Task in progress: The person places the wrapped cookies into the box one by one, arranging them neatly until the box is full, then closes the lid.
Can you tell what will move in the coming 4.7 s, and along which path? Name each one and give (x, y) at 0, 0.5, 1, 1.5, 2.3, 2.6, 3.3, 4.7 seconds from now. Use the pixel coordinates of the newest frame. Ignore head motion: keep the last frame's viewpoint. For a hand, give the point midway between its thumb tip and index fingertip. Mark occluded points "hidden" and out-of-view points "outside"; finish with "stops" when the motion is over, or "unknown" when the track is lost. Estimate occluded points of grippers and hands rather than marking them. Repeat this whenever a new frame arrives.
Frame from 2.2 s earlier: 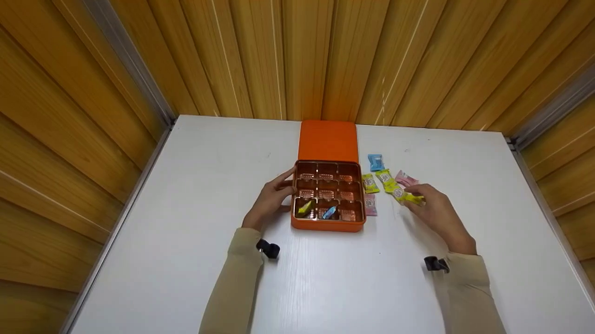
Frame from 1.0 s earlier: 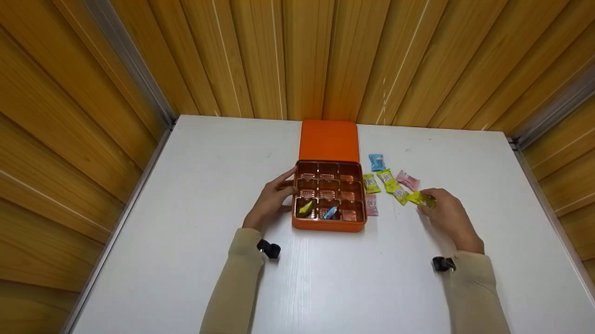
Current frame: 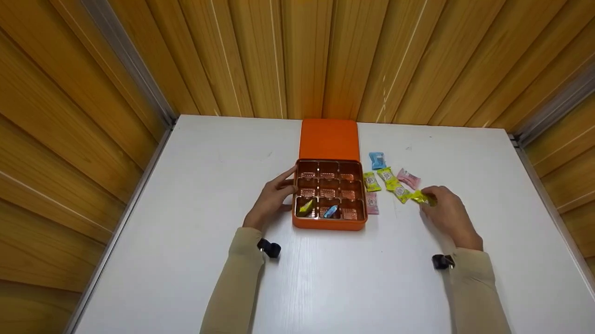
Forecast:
yellow wrapped cookie: (419, 198) (423, 197) (427, 196) (426, 197) (428, 198) (426, 197) (415, 195) (388, 194)
right hand: (427, 202) (427, 202) (430, 200) (431, 200) (431, 201) (429, 200) (419, 198) (391, 198)

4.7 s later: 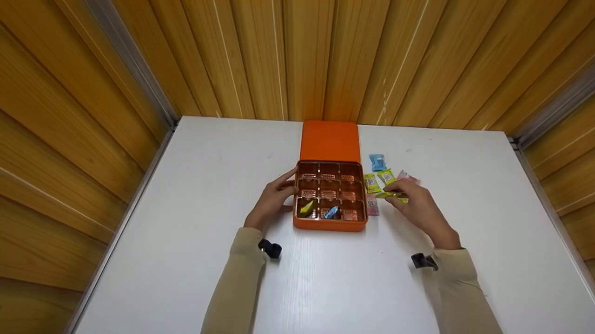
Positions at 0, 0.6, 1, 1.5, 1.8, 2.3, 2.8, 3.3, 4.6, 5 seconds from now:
yellow wrapped cookie: (389, 195) (375, 195) (368, 197) (361, 199) (357, 202) (354, 209) (354, 212) (354, 213) (350, 211) (350, 210)
right hand: (391, 199) (382, 200) (375, 203) (369, 205) (365, 207) (362, 212) (362, 214) (363, 215) (362, 213) (366, 210)

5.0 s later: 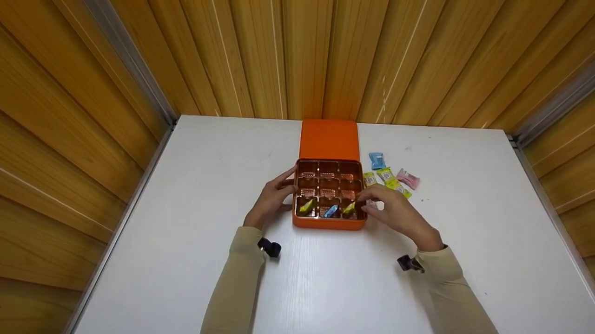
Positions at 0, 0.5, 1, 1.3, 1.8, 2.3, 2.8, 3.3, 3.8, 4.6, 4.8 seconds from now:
right hand: (366, 209) (375, 204) (386, 199) (391, 197) (399, 194) (403, 192) (403, 194) (403, 196) (402, 197) (402, 193) (403, 192)

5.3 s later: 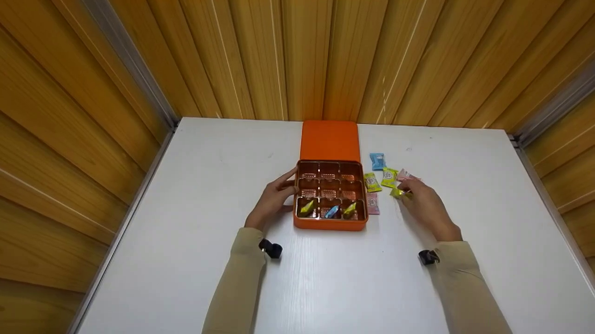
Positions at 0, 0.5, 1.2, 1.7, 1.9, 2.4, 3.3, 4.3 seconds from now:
yellow wrapped cookie: (398, 193) (398, 192) (393, 187) (383, 183) (376, 181) (364, 180) (342, 182) (323, 186)
right hand: (405, 196) (403, 195) (398, 191) (387, 186) (380, 184) (368, 184) (344, 185) (327, 188)

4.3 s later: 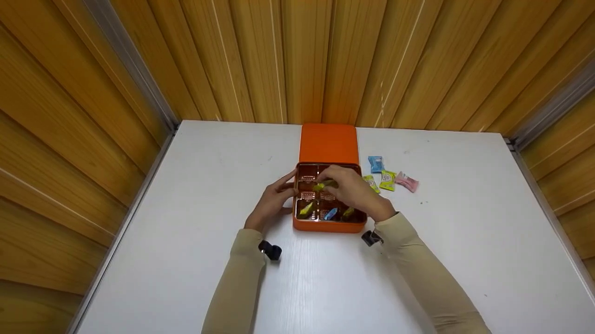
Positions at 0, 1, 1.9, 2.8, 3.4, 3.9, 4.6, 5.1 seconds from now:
yellow wrapped cookie: (322, 187) (311, 189) (308, 191) stops
right hand: (326, 190) (313, 193) (309, 196) (311, 196) (315, 194) (323, 191) (341, 184) (353, 181)

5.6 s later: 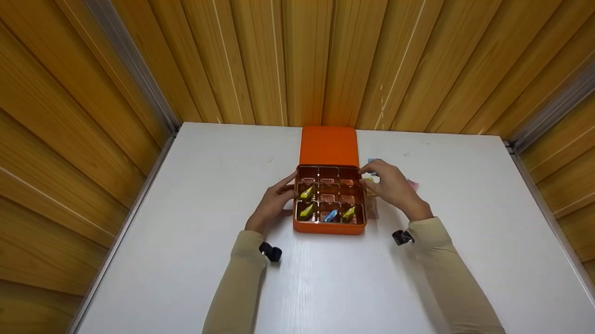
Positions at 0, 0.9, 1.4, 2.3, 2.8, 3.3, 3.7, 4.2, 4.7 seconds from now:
pink wrapped cookie: (414, 186) hidden hidden (403, 181) (403, 181) (401, 181) (404, 183) (406, 184) (409, 183)
right hand: (366, 181) (385, 179) (398, 179) (405, 183) (408, 186) (407, 186) (409, 188) stops

